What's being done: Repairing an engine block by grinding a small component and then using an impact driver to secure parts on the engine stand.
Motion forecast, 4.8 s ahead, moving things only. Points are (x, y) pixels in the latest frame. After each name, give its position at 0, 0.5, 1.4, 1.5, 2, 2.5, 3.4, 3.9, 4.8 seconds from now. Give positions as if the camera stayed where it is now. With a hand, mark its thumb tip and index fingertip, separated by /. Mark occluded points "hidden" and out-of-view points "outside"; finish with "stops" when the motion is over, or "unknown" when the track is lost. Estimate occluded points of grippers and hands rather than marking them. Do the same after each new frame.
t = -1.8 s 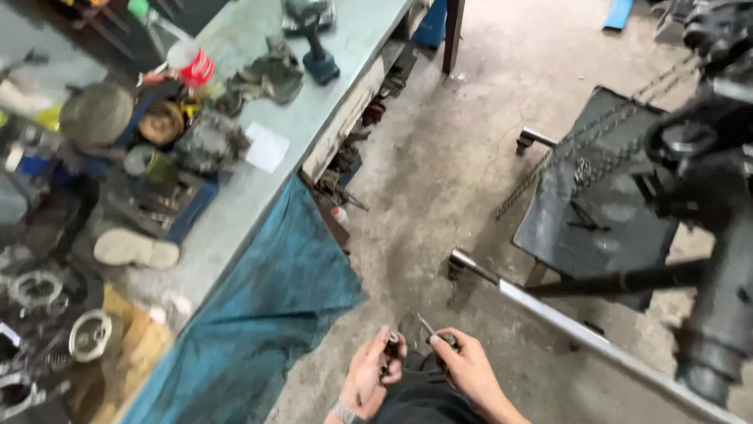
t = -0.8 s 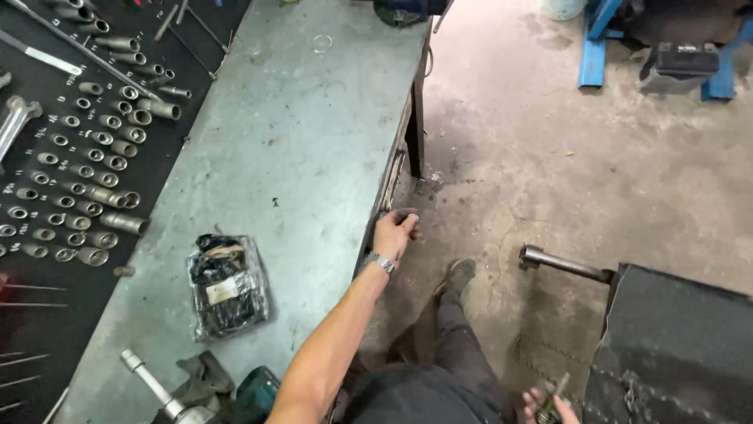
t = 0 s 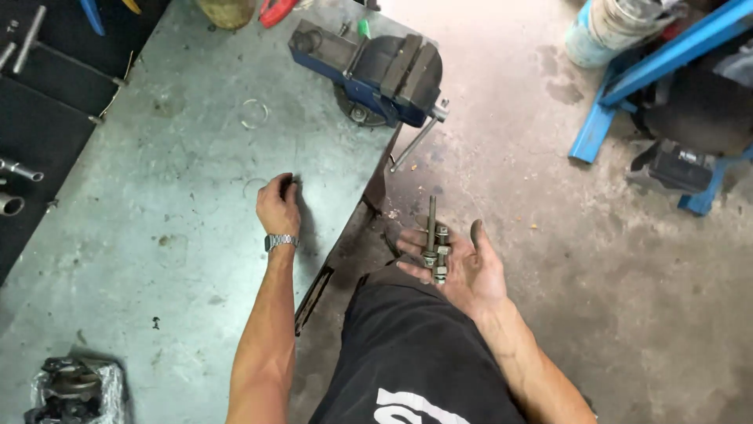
long steel bolt: (431, 230) (384, 139) (344, 157) (331, 166) (311, 176) (298, 186) (308, 194) stops
shorter steel bolt: (442, 253) (403, 154) (323, 196) (313, 203) (289, 211) (279, 218) (290, 222) stops
bunch of large spacer nuts: (441, 264) (407, 163) (320, 204) (311, 208) (280, 222) (274, 228) (284, 232) hidden hidden
left hand: (293, 184)/(289, 175) (315, 177)/(305, 176) (325, 209)/(310, 211) (316, 212)/(300, 212) (282, 226)/(269, 224) (277, 232)/(267, 232) (266, 229)/(292, 246) (299, 223)/(297, 219) (302, 219)/(302, 223)
right hand: (481, 218)/(417, 219) (416, 101)/(370, 137) (320, 172)/(337, 183) (312, 182)/(319, 190) (300, 196)/(298, 195) (290, 214)/(273, 196) (298, 214)/(293, 204) (293, 174)/(295, 207) (297, 210)/(305, 213)

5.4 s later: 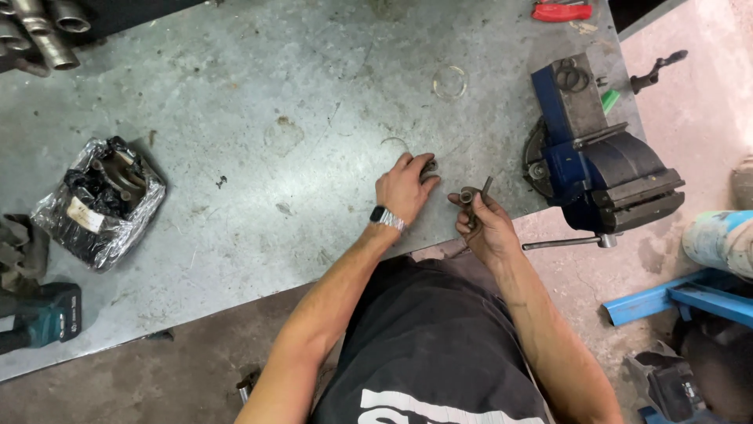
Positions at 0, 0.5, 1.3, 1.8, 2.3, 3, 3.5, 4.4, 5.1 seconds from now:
long steel bolt: (481, 200) (488, 206) (419, 220) (427, 228) (437, 231) (453, 229) (505, 267) outside outside
shorter steel bolt: (412, 214) (415, 201) (345, 183) (367, 228) (395, 230) (485, 236) (551, 269) outside outside
small steel nut: (418, 173) (418, 173) (418, 173) (418, 173) (418, 173) (418, 173) (417, 134) (423, 132) (423, 132)
steel nut: (431, 165) (436, 206) (356, 182) stops
bunch of large spacer nuts: hidden hidden hidden (379, 237) (406, 236) (411, 170) (414, 135) (425, 132) (425, 132)
left hand: (438, 179)/(432, 159) (439, 199)/(431, 209) (355, 183)/(347, 180) (368, 232)/(372, 214) (412, 246)/(401, 222) (413, 180)/(419, 158) (424, 140)/(421, 127) outside outside
right hand: (474, 193)/(465, 193) (483, 197)/(472, 195) (433, 197)/(401, 211) (417, 234)/(412, 226) (412, 241)/(415, 232) (462, 238)/(464, 237) (526, 284)/(524, 274) outside outside

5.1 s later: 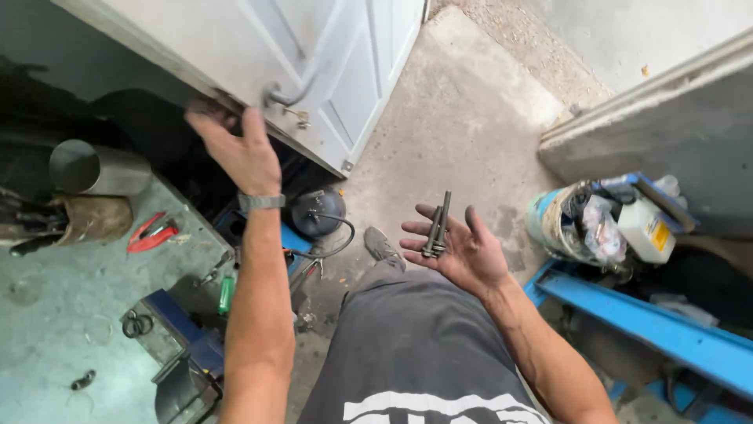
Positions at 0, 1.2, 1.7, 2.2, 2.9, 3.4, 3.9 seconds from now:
long steel bolt: (442, 221) (470, 89) outside outside hidden hidden hidden
shorter steel bolt: (432, 232) (457, 107) outside outside (245, 4) (255, 13) (241, 16)
white panelled door: (312, 71) outside stops
left hand: (249, 111)/(221, 106) (375, 13)/(320, 14) outside outside outside/(245, 7) (237, 4)/(239, 21) (236, 12)/(240, 29)
right hand: (470, 205)/(418, 210) (460, 116)/(462, 114) outside outside outside (266, 7)/outside (254, 4)/outside

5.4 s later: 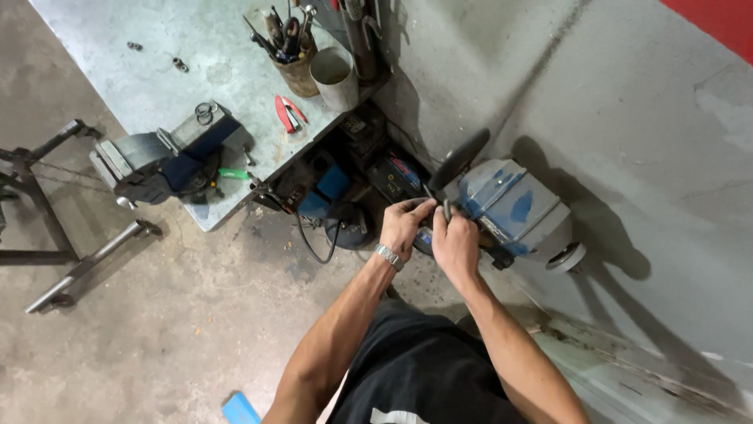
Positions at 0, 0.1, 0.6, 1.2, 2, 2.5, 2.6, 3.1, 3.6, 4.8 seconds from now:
long steel bolt: (447, 212) (442, 213) (451, 207) (453, 215) hidden hidden hidden hidden (441, 228) (433, 214)
shorter steel bolt: (432, 197) (432, 198) (431, 196) (421, 216) (424, 207) (428, 196) (437, 200) (321, 134) (202, 68) (202, 68)
left hand: (438, 202)/(434, 200) (441, 202)/(437, 200) (437, 200)/(432, 200) (431, 210)/(425, 200) (438, 199)/(433, 203) (436, 198)/(434, 198) (439, 205)/(438, 205) (301, 163)/(301, 180) (434, 224)/(435, 223) (435, 200)/(431, 203)
right hand: (440, 207)/(440, 223) (437, 222)/(443, 215) (439, 206)/(435, 218) (443, 214)/(441, 234) (433, 226)/(442, 209) (438, 200)/(437, 216) (445, 210)/(445, 221) (411, 272)/(421, 274) (442, 235)/(444, 221) (436, 217)/(444, 213)

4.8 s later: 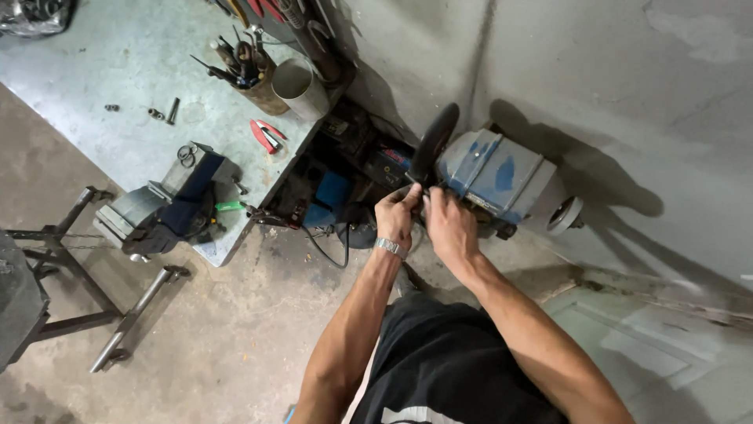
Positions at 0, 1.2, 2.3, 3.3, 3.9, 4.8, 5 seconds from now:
long steel bolt: (422, 198) (419, 185) (422, 194) (305, 364) outside (148, 381) (88, 323)
shorter steel bolt: (173, 111) (173, 111) (173, 111) (173, 111) (173, 111) (170, 108) (148, 97)
left hand: (422, 184)/(420, 187) (422, 181)/(419, 187) (428, 189)/(427, 193) (298, 350)/(295, 351) outside (147, 364)/(152, 364) (93, 321)/(101, 319)
right hand: (423, 201)/(432, 195) (423, 193)/(429, 190) (432, 193)/(428, 206) (468, 210)/(434, 217) (314, 251)/(317, 274) (161, 115)/(175, 115) (136, 107)/(155, 103)

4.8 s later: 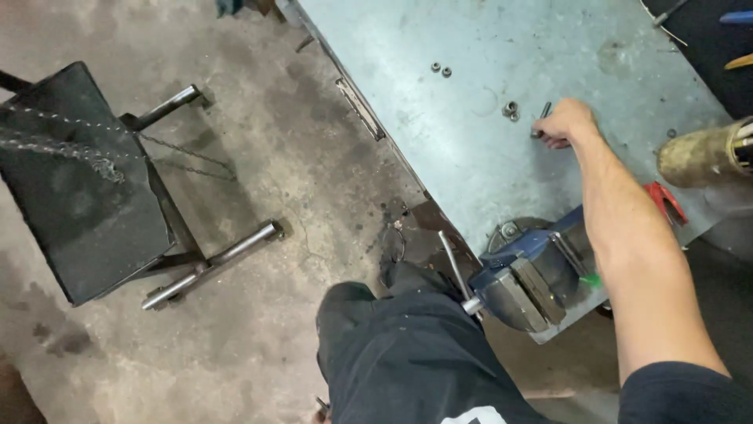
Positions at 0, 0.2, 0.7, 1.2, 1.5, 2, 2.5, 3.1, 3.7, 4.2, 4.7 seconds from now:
long steel bolt: (321, 405) (275, 323) (392, 82) (396, 49) (240, 13) outside outside outside outside outside outside
shorter steel bolt: (541, 119) (548, 103) (451, 64) (428, 65) (290, 20) (152, 13) outside outside outside outside outside
left hand: (319, 383)/(320, 381) (287, 324)/(287, 320) (390, 88)/(391, 76) (397, 42)/(399, 66) (248, 6)/(252, 27) outside outside outside outside outside outside
right hand: (534, 125)/(547, 132) (536, 112)/(554, 115) (437, 60)/(452, 51) (405, 67)/(406, 67) (274, 23)/(270, 28) (122, 5)/(128, 16) outside outside outside outside outside

